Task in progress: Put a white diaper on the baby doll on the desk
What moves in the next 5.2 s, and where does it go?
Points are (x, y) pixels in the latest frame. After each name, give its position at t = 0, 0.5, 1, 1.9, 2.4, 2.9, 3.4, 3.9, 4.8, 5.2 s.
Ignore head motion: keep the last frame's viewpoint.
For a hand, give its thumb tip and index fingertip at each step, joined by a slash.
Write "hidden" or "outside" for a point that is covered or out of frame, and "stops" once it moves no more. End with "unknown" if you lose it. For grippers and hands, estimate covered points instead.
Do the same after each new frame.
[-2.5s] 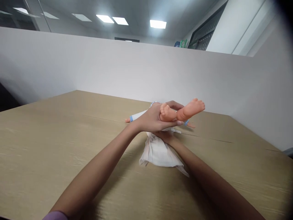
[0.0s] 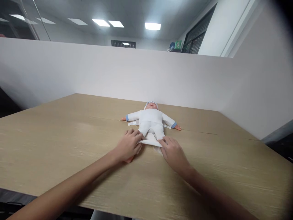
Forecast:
white diaper: (151, 138) (151, 127) (151, 129) (152, 138) (152, 141) (152, 140) (152, 138) (149, 136) (151, 140) (151, 140)
left hand: (141, 142)/(142, 142) (146, 114)/(146, 115) (147, 116)/(147, 119) (164, 130)/(161, 126) (166, 135)/(165, 128) (165, 137)/(163, 128) (158, 129)/(159, 120) (134, 132)/(131, 131) (145, 121)/(144, 128) (141, 121)/(140, 128)
right hand: (163, 146)/(157, 143) (159, 116)/(158, 119) (158, 120)/(158, 124) (171, 138)/(174, 138) (174, 134)/(176, 140) (163, 125)/(166, 130) (161, 136)/(158, 128) (151, 131)/(148, 128) (144, 126)/(148, 128) (144, 124)/(149, 128)

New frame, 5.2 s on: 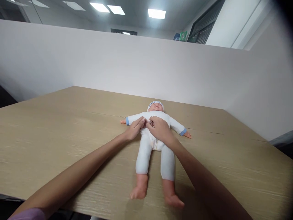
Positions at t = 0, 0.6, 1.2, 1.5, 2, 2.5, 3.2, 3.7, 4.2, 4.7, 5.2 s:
white diaper: (156, 139) (156, 139) (160, 134) (157, 137) (157, 136) (158, 136) stops
left hand: (146, 119)/(145, 127) (148, 129)/(150, 122) (150, 143)/(153, 145) (153, 151)/(149, 151) (152, 147)/(148, 149) (151, 146)/(150, 146) (152, 145)/(147, 139) (154, 145)/(150, 142) (155, 144)/(151, 142) (154, 142)/(150, 143) (153, 142)/(150, 143)
right hand: (149, 122)/(154, 127) (152, 125)/(157, 126) (156, 160)/(158, 157) (164, 152)/(165, 154) (160, 155)/(159, 150) (160, 156)/(159, 150) (160, 152)/(162, 149) (161, 153)/(160, 150) (160, 151)/(164, 146) (166, 145)/(169, 147) (163, 146)/(163, 146)

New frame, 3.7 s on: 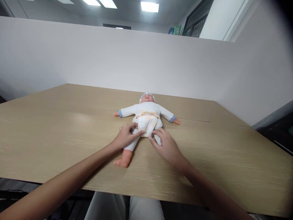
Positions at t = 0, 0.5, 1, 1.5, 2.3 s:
left hand: (145, 131)/(141, 130) (145, 129)/(143, 130) (144, 127)/(141, 131) (143, 128)/(141, 130) (141, 125)/(139, 127)
right hand: (151, 138)/(150, 136) (150, 136)/(154, 133) (155, 131)/(158, 133) (153, 132)/(154, 133) (159, 129)/(160, 133)

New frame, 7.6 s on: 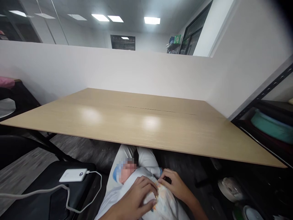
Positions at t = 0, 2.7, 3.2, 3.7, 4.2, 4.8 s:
baby doll in white outfit: (143, 186) (133, 191) (134, 190) (133, 197) (140, 186) (157, 153)
white diaper: (165, 200) (149, 161) (153, 176) stops
left hand: (156, 203)/(158, 198) (168, 202)/(167, 205) (169, 206)/(166, 202) outside/(164, 210) outside/(145, 217) (139, 144)/(138, 135)
right hand: (159, 178)/(160, 184) (154, 152)/(153, 153) (168, 159)/(166, 162) (142, 172)/(139, 167) (155, 161)/(150, 149) (175, 142)/(173, 138)

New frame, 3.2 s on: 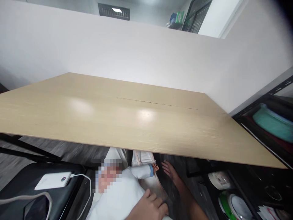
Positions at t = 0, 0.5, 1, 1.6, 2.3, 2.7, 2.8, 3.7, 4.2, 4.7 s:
baby doll in white outfit: (126, 199) outside outside (156, 168) (154, 141) (151, 118) (150, 114) (148, 101) stops
left hand: (165, 216)/(162, 211) outside outside (132, 153)/(130, 140) (125, 133)/(122, 127) (129, 114)/(126, 111) (129, 111)/(126, 108) (129, 101)/(127, 97) (121, 97)/(121, 99) (122, 98)/(122, 100)
right hand: (165, 159)/(162, 161) (136, 181)/(132, 174) (152, 181)/(147, 165) (177, 146)/(174, 142) (173, 136)/(174, 133) (166, 118)/(169, 117) (165, 115)/(168, 114) (160, 104)/(163, 103) (174, 106)/(173, 107) (174, 107)/(173, 108)

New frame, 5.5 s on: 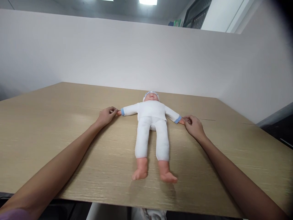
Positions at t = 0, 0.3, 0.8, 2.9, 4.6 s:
baby doll in white outfit: (152, 114) (152, 114) (152, 114) (154, 123) (154, 123)
white diaper: (149, 215) (149, 215) (149, 215) outside outside
left hand: (117, 110)/(118, 112) (117, 110)/(118, 112) (117, 110)/(118, 112) outside unknown

